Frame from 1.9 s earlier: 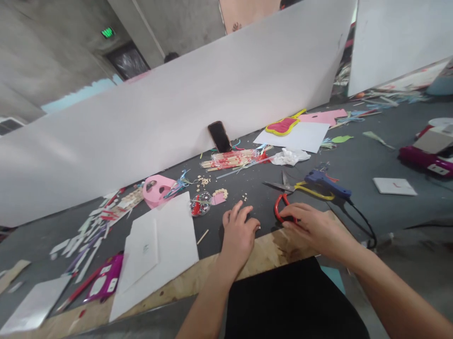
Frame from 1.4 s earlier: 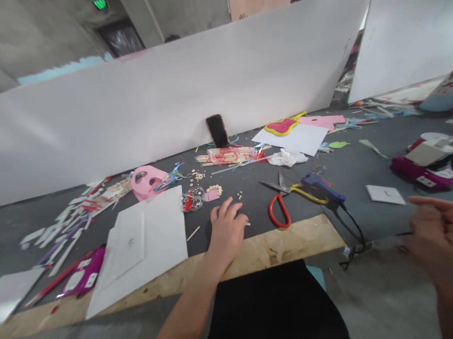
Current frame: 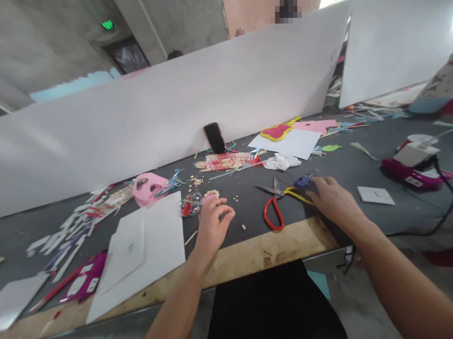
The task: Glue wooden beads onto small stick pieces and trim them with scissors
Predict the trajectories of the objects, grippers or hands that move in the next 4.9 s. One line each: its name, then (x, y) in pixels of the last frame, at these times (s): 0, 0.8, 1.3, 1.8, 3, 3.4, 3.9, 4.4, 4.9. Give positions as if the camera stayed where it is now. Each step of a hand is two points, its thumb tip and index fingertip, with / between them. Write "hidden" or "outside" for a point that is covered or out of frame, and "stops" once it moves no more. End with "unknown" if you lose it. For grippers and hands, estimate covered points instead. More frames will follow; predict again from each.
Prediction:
blue hot glue gun: (306, 184) (270, 226) (267, 229) (268, 230) (296, 188) (302, 191) stops
small glued wooden bead cluster: (243, 227) (243, 227) (243, 227) (243, 227) (243, 227) (243, 227) (232, 237) (236, 244) (232, 249)
tiny wooden bead: hidden (222, 226) (224, 228) (224, 229) (215, 237) (218, 241) (223, 243) (233, 243) (232, 248)
left hand: (230, 210)/(233, 213) (221, 226)/(223, 227) (223, 228)/(225, 229) (223, 228)/(225, 229) (211, 237)/(215, 238) (214, 241)/(218, 242) (220, 242)/(224, 243) (230, 244)/(233, 246) (230, 245)/(232, 255)
right hand: (309, 189)/(309, 182) (276, 238)/(270, 249) (270, 240)/(264, 253) (272, 241)/(269, 257) (292, 193)/(296, 178) (244, 226)/(242, 222) (236, 238)/(233, 235) (241, 245)/(234, 240) (239, 249)/(232, 246)

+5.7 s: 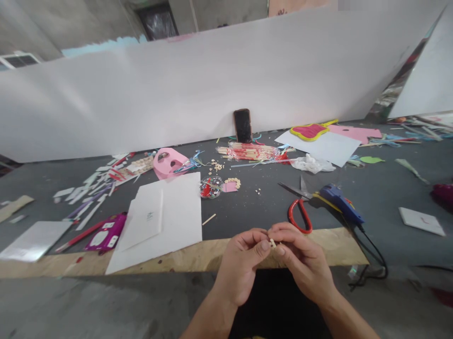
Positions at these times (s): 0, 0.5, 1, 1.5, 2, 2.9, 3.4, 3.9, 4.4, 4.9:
blue hot glue gun: (338, 201) (338, 201) (338, 201) (338, 201) (338, 201) (343, 194) (325, 208) (307, 221) stops
small glued wooden bead cluster: (273, 244) (272, 244) (267, 217) (261, 226) stops
left hand: (273, 241)/(272, 251) (272, 240)/(273, 248) (244, 216)/(246, 209) (255, 188)/(257, 188) (256, 191)/(255, 192) (260, 206)/(258, 208) (252, 201)/(250, 204) (258, 206)/(256, 209) (261, 207)/(258, 209) (262, 206)/(259, 209)
right hand: (276, 244)/(271, 240) (276, 245)/(272, 240) (269, 219)/(265, 217) (278, 216)/(273, 210) (317, 219)/(309, 212) (343, 200)/(344, 190) (330, 215)/(312, 217) (316, 229)/(297, 236) (318, 230)/(302, 241) (317, 230)/(305, 243)

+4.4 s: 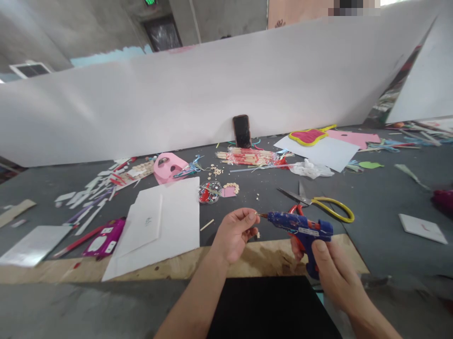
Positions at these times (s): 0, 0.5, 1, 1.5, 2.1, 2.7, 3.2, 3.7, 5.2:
blue hot glue gun: (304, 228) (305, 229) (313, 225) (322, 202) (328, 209) stops
small glued wooden bead cluster: (258, 234) (258, 234) (258, 234) (258, 234) (262, 230) (265, 225) (265, 233) (260, 230) (272, 233)
tiny wooden bead: (256, 214) (256, 214) (252, 212) (244, 212) (236, 215) (257, 229) (260, 232) (257, 233) (265, 236)
left hand: (257, 213)/(255, 215) (258, 212)/(256, 215) (254, 212)/(252, 216) (245, 210)/(243, 213) (237, 214)/(236, 218) (259, 226)/(258, 229) (261, 230)/(260, 234) (257, 231)/(257, 234) (268, 234)/(267, 236)
right hand: (314, 238)/(299, 248) (313, 237)/(301, 251) (318, 234)/(301, 229) (322, 208)/(325, 191) (253, 225)/(243, 228) (269, 223)/(267, 225) (270, 231)/(266, 229) (268, 237)/(260, 234) (277, 235)/(274, 229)

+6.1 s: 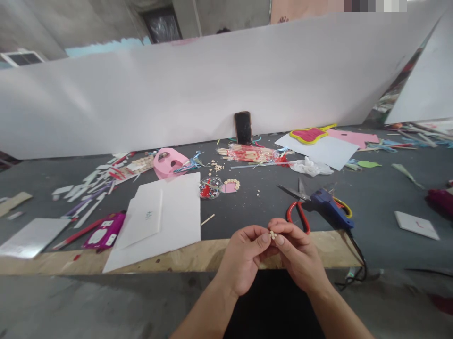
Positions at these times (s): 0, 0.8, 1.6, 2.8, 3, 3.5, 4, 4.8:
small glued wooden bead cluster: (273, 234) (273, 236) (267, 233) (267, 234) (265, 235) (262, 226) (258, 218) (258, 218)
left hand: (274, 233)/(273, 239) (273, 235)/(273, 238) (268, 233)/(268, 237) (266, 232)/(266, 238) (265, 233)/(264, 239) (251, 227)/(253, 228) (238, 228)/(241, 227) (235, 218)/(238, 214)
right hand: (276, 237)/(274, 232) (276, 238)/(273, 234) (271, 238)/(264, 228) (272, 239)/(267, 225) (270, 236)/(265, 233) (267, 228)/(263, 226) (264, 222)/(258, 219) (261, 224)/(254, 222)

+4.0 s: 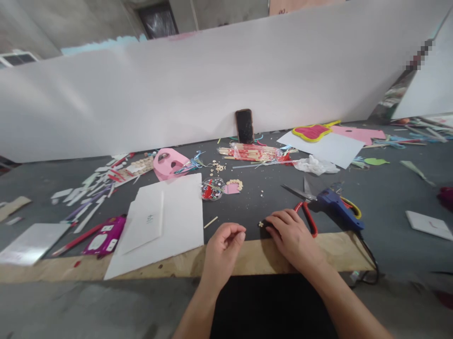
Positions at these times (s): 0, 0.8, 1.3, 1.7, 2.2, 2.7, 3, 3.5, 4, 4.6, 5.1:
left hand: (243, 232)/(246, 231) (239, 221)/(243, 216) (229, 219)/(232, 209) (268, 226)/(276, 217) (268, 219)/(269, 221) (254, 199)/(257, 197) (262, 190)/(265, 192) (255, 193)/(258, 196) (259, 216)/(263, 220) (243, 228)/(245, 229) (241, 235)/(245, 237)
right hand: (269, 225)/(264, 222) (266, 226)/(259, 224) (269, 223)/(268, 202) (278, 226)/(273, 204) (335, 230)/(325, 217) (418, 242)/(420, 231) (386, 239)/(377, 227) (376, 233)/(367, 224) (359, 236)/(351, 226) (361, 227)/(358, 216) (338, 212)/(346, 201)

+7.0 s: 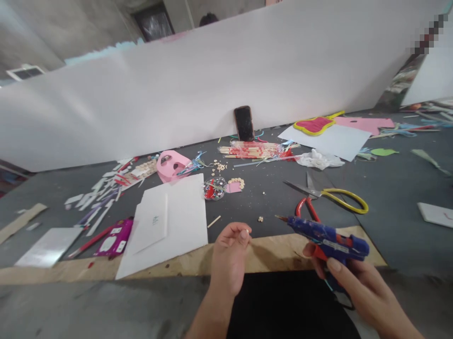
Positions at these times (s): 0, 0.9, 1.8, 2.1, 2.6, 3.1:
blue hot glue gun: (328, 242) (317, 252) (315, 252) (327, 207) (323, 201) (323, 201)
tiny wooden bead: (248, 231) (257, 229) (256, 228) (234, 222) (230, 228) (231, 231)
left hand: (246, 229)/(246, 231) (258, 228)/(257, 231) (257, 227)/(255, 230) (235, 223)/(234, 225) (230, 227)/(230, 231) (230, 230)/(231, 233)
right hand: (325, 256)/(310, 252) (321, 268)/(305, 276) (317, 271)/(304, 279) (322, 220)/(318, 207) (289, 211)/(284, 205) (261, 217)/(260, 218)

